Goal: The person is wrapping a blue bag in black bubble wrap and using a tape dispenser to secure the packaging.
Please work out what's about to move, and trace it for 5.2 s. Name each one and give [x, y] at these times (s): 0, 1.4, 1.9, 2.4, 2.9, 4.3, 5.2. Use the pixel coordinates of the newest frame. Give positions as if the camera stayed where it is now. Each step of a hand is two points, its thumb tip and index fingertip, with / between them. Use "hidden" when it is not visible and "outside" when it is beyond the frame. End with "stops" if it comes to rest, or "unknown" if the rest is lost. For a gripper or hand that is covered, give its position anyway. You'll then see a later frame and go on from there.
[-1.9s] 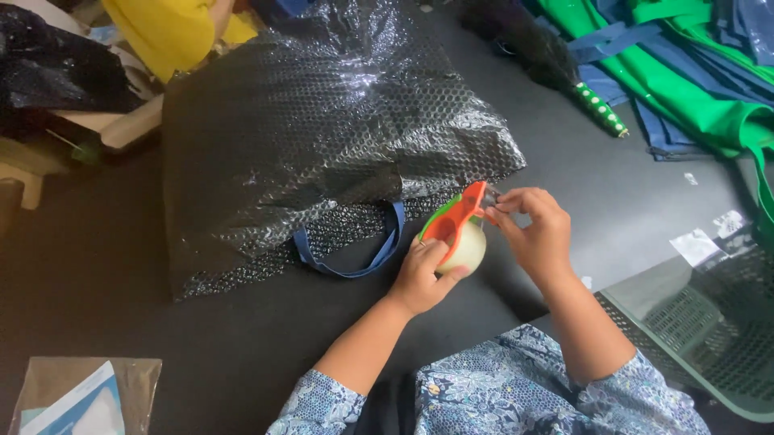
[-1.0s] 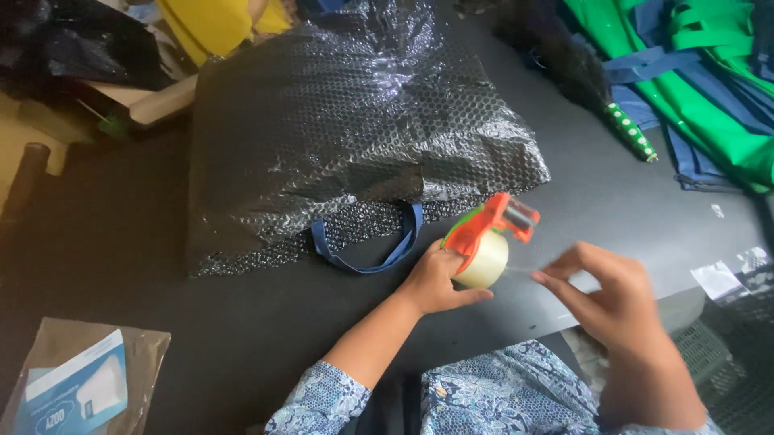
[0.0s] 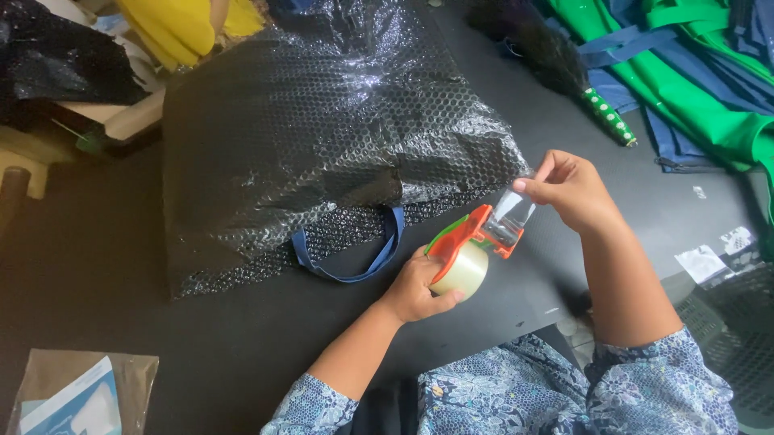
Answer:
orange and green tape dispenser: [464, 255] [475, 258] [469, 254] [469, 255] [476, 257] [447, 235] [460, 244]
piece of clear tape: hidden [660, 281] [701, 305] [672, 299] [660, 281] stops
left hand: [466, 298]/[457, 283] [471, 297]/[456, 287] [468, 295]/[452, 283] [471, 295]/[455, 283] [470, 298]/[450, 290] [464, 277]/[452, 242] [469, 287]/[453, 268]
right hand: [510, 187]/[530, 187] [672, 272]/[689, 289] [684, 284]/[696, 307] [659, 273]/[673, 298] [655, 275]/[665, 301] [474, 209]/[477, 193] [503, 238]/[508, 244]

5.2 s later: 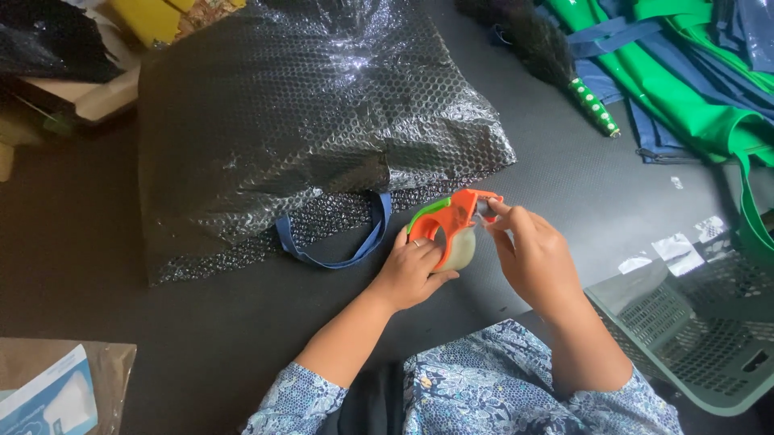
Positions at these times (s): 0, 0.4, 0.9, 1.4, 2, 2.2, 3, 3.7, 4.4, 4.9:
orange and green tape dispenser: [450, 232] [452, 234] [459, 247] stops
piece of clear tape: hidden hidden hidden hidden hidden hidden [565, 220] [577, 286] [593, 295] [589, 276]
left hand: [458, 274]/[442, 256] [466, 286]/[444, 257] [461, 293]/[433, 274] stops
right hand: [494, 225]/[499, 231] [491, 250]/[506, 255] [545, 263]/[565, 268] [516, 192]/[539, 192] [498, 210]/[512, 213] [505, 212]/[520, 217] [572, 217]/[583, 226] [584, 297]/[596, 292] [614, 289]/[618, 302] [594, 279]/[602, 293]

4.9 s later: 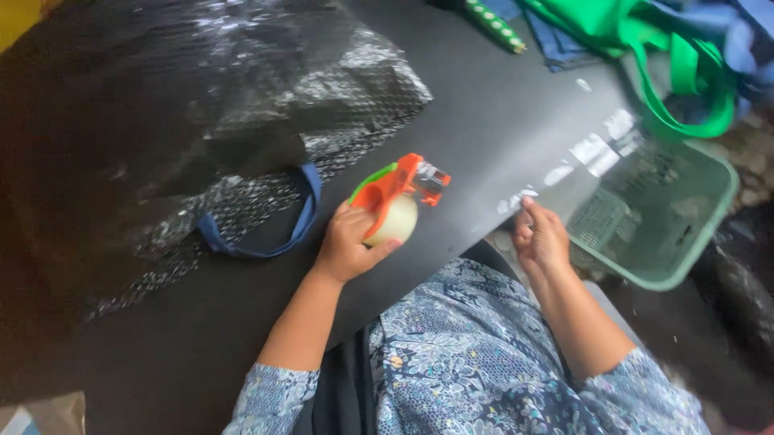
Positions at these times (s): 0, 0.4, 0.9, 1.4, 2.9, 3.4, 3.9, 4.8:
left hand: [402, 240]/[377, 236] [401, 242]/[376, 236] [399, 243]/[374, 237] [399, 244]/[375, 238] [403, 248]/[377, 237] [393, 243]/[378, 235] [384, 234]/[382, 220] [394, 241]/[377, 237]
right hand: [525, 199]/[536, 211] [526, 200]/[549, 212] [458, 189]/[484, 166] [419, 189]/[440, 163] [432, 214]/[447, 215] [480, 168]/[504, 167] [453, 138]/[474, 134] [432, 150]/[445, 150]

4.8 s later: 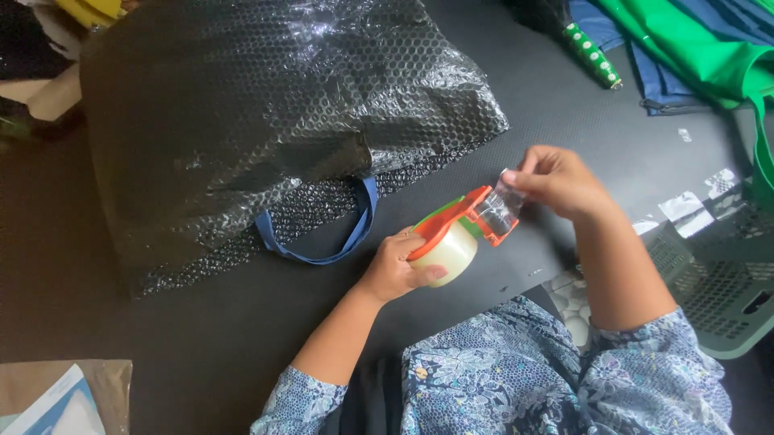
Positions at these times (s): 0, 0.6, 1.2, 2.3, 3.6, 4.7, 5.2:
piece of clear tape: hidden [522, 218] [670, 224] [657, 221] [602, 270] [550, 270] [549, 269]
right hand: [502, 181]/[517, 183] [519, 203]/[537, 201] [649, 211]/[666, 205] [649, 217]/[679, 207] [608, 258]/[646, 229] [563, 271]/[590, 243] [566, 266]/[595, 239]

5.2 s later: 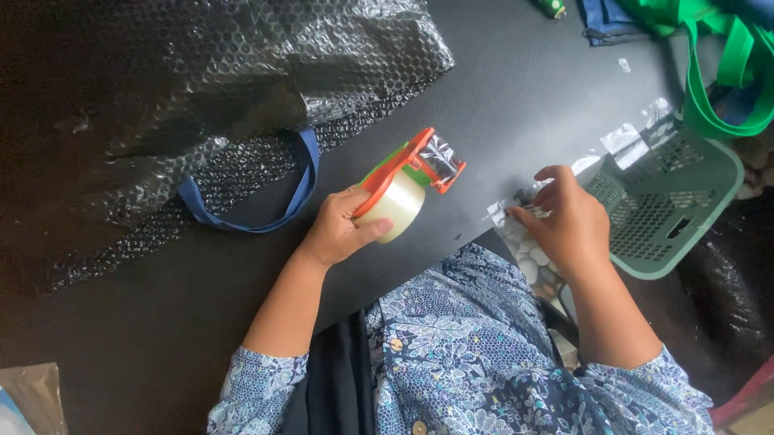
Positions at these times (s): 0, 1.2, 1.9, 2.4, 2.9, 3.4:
orange and green tape dispenser: [395, 192] [405, 198] [406, 196] [405, 201] [404, 211] [395, 209]
left hand: [395, 223]/[384, 217] [413, 248]/[392, 231] [414, 244]/[387, 232] [408, 255]/[401, 224] [398, 242]/[390, 235] [396, 244]/[383, 239]
right hand: [515, 211]/[542, 180] [462, 174]/[459, 173] [440, 191]/[459, 186] [512, 209]/[537, 211] [531, 129]/[562, 132] [481, 131]/[509, 133]

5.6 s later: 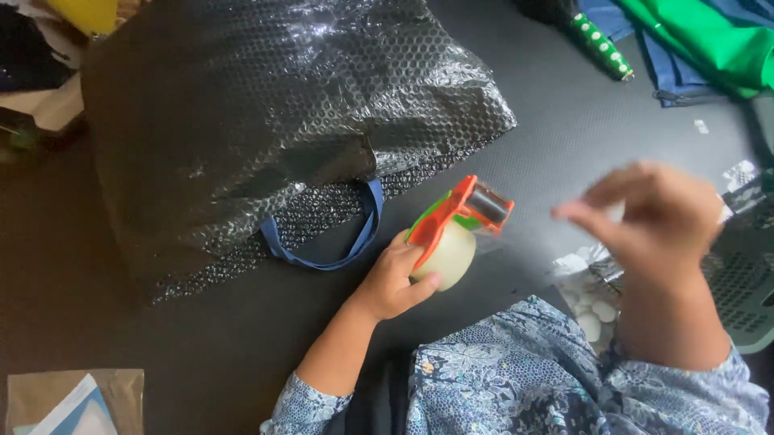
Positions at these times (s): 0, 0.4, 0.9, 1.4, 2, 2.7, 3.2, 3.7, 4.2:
orange and green tape dispenser: [449, 239] [463, 245] [466, 249] [454, 242] [441, 232] [422, 241] [100, 401] outside outside
piece of clear tape: hidden hidden hidden [585, 231] [519, 292] [514, 286] [520, 297] stops
left hand: [440, 273]/[439, 256] [451, 283]/[441, 276] [458, 286]/[443, 274] [436, 276]/[425, 263] [427, 263]/[418, 253] [406, 280]/[394, 238] [160, 380]/[145, 392] [132, 340]/[87, 349] [172, 265]/[127, 252]
right hand: [553, 217]/[599, 219] [528, 165]/[559, 165] [507, 190]/[529, 189] [582, 224]/[599, 219] [535, 298]/[537, 253] [536, 284]/[554, 243] [536, 261]/[541, 235] [504, 209]/[504, 152] [475, 115]/[487, 75]

